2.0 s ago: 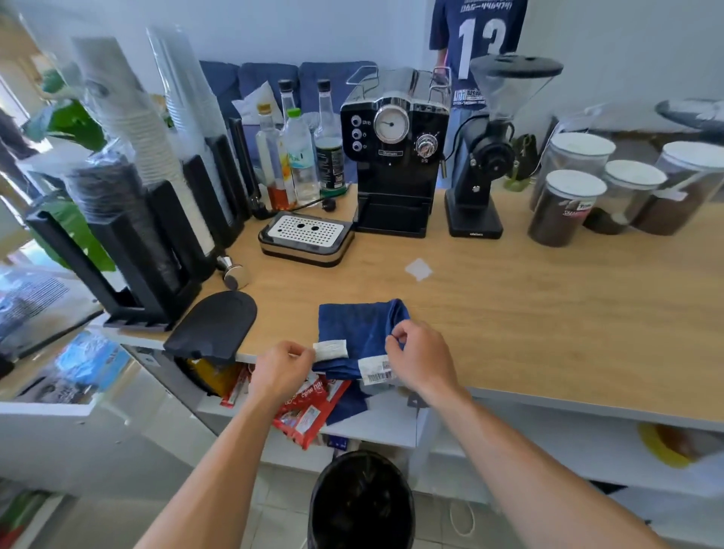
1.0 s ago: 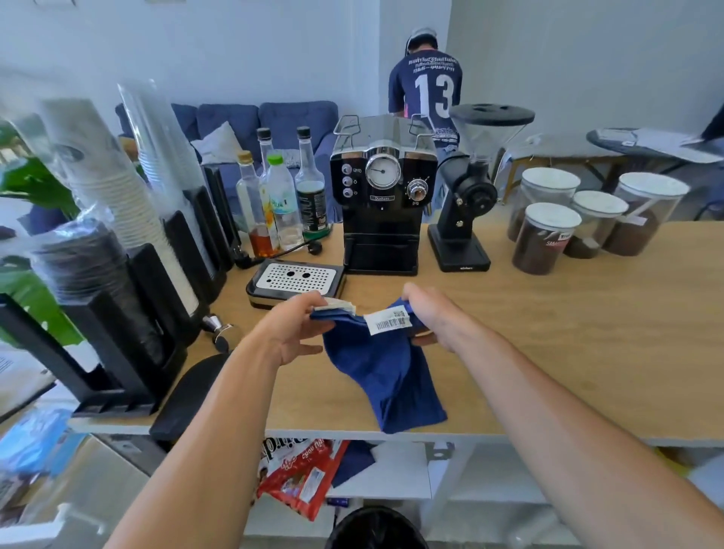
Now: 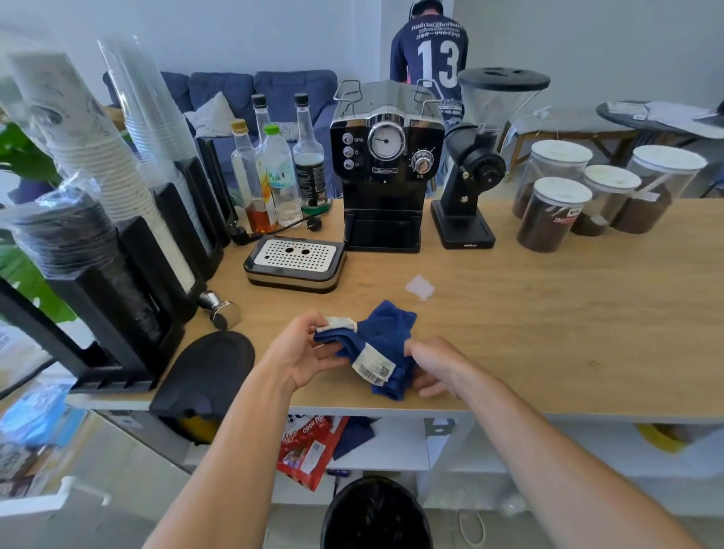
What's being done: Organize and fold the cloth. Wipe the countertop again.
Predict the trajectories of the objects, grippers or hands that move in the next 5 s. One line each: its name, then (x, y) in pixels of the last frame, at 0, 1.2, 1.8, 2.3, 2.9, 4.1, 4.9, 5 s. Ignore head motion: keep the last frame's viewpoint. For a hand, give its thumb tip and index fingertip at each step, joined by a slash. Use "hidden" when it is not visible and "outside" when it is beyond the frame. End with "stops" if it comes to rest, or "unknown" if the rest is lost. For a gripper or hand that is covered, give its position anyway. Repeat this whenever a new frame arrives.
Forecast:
blue cloth: (379, 345) (378, 258) (382, 348) (386, 359) (382, 347) (377, 344) (387, 339) (386, 321)
left hand: (331, 327)/(335, 323) (319, 202)/(316, 196) (325, 376)/(333, 371) (343, 370)/(350, 370) (338, 312)/(343, 315) (343, 346)/(342, 307) (328, 339)/(326, 304) (332, 337)/(327, 302)
right hand: (405, 348)/(401, 357) (406, 195)/(399, 199) (412, 373)/(413, 371) (438, 373)/(427, 366) (415, 302)/(412, 322) (364, 344)/(357, 307) (364, 331)/(363, 317) (384, 314)/(370, 319)

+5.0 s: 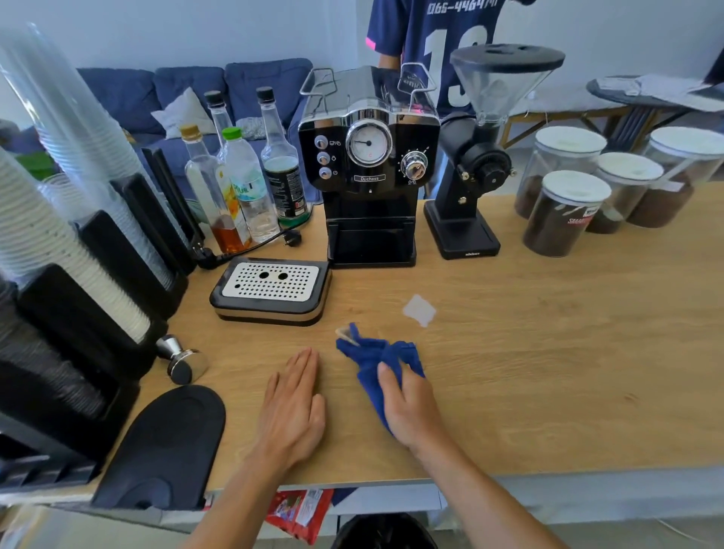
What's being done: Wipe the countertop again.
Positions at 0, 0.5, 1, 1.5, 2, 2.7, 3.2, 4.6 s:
blue cloth: (382, 368) (475, 327) (428, 307) (417, 312) (402, 313) (387, 311) (381, 299) (393, 306)
left hand: (318, 393)/(311, 342) (345, 363)/(325, 325) (366, 363)/(330, 321) (362, 365)/(330, 320) (362, 366)/(323, 320) (360, 370)/(314, 320) (360, 373)/(320, 321) (358, 385)/(320, 330)
right hand: (380, 360)/(363, 365) (508, 299)/(472, 293) (410, 297)/(413, 277) (392, 318)/(390, 287) (369, 329)/(369, 295) (360, 327)/(353, 295) (345, 309)/(351, 280) (356, 308)/(368, 279)

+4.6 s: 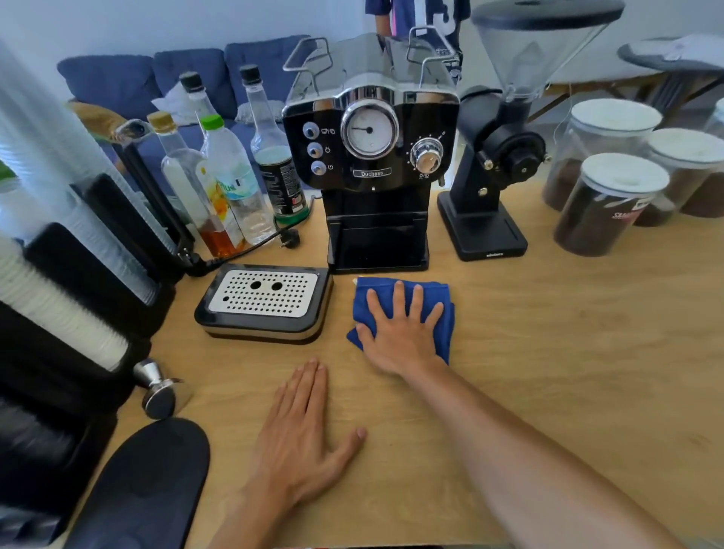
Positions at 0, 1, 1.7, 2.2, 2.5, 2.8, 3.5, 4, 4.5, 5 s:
blue cloth: (403, 319) (455, 385) (503, 440) (436, 414) (371, 371) (389, 389) (310, 392) (411, 403) (358, 435) (351, 453)
left hand: (360, 424)/(317, 354) (357, 434)/(320, 367) (362, 435)/(326, 365) (330, 445)/(316, 385) (303, 449)/(284, 395) (286, 466)/(271, 406) (248, 482)/(241, 413) (270, 480)/(253, 439) (255, 488)/(257, 423) (274, 492)/(279, 468)
right hand: (360, 323)/(374, 287) (411, 386)/(433, 345) (447, 433)/(479, 389) (399, 432)/(405, 373) (325, 385)/(338, 340) (345, 400)/(355, 355) (263, 418)/(267, 368) (373, 433)/(365, 374) (297, 445)/(325, 389) (296, 500)/(309, 421)

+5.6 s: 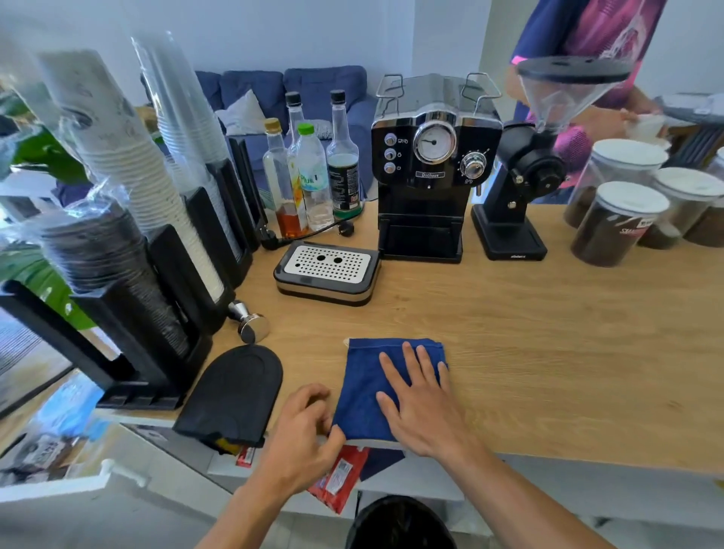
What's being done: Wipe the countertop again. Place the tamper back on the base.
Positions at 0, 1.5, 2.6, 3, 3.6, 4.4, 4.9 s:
metal coffee tamper: (248, 323) (248, 323) (239, 318) (246, 308) (235, 355) (229, 358) (229, 358)
left hand: (340, 427)/(327, 438) (375, 390)/(331, 347) (257, 405)/(216, 394) (256, 402)/(215, 390) (257, 402)/(213, 389) (265, 387)/(266, 379) (288, 287)/(290, 299)
right hand: (379, 390)/(385, 346) (399, 387)/(418, 337) (233, 317)/(251, 309) (237, 312)/(249, 313) (224, 361)/(233, 355) (285, 314)/(296, 344) (359, 283)/(360, 292)

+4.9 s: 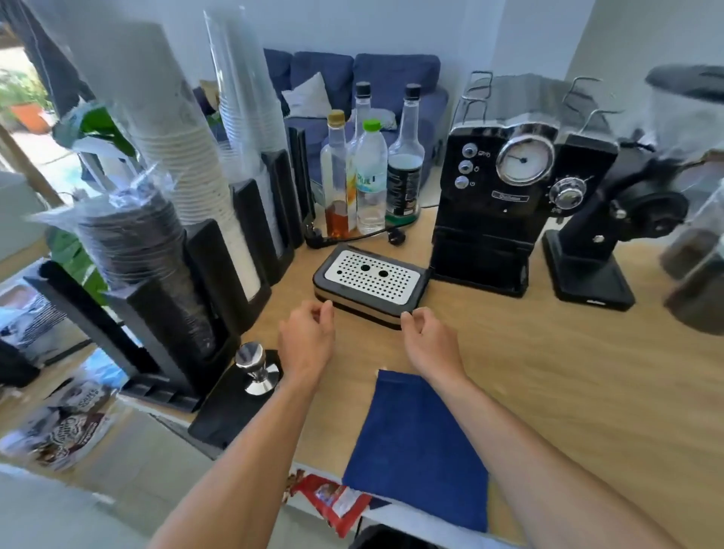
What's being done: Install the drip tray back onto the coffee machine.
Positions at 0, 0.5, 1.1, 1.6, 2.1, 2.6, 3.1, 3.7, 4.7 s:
black drip tray with perforated metal grate: (371, 284) (372, 280) (404, 277) (478, 298) (480, 296) (483, 284) (485, 275) (489, 257) (491, 263)
left hand: (328, 300)/(328, 312) (313, 267)/(315, 271) (340, 271)/(348, 273) (414, 297)/(413, 296) (420, 296)/(417, 296) (440, 302)/(421, 280) (440, 298)/(423, 274) (446, 274)/(436, 261) (405, 326)/(383, 298)
right hand: (407, 308)/(405, 317) (407, 296)/(424, 289) (433, 309)/(446, 286) (503, 344)/(534, 310) (507, 335)/(535, 303) (518, 316)/(540, 299) (520, 310)/(542, 291) (515, 284)/(535, 273) (484, 324)/(500, 312)

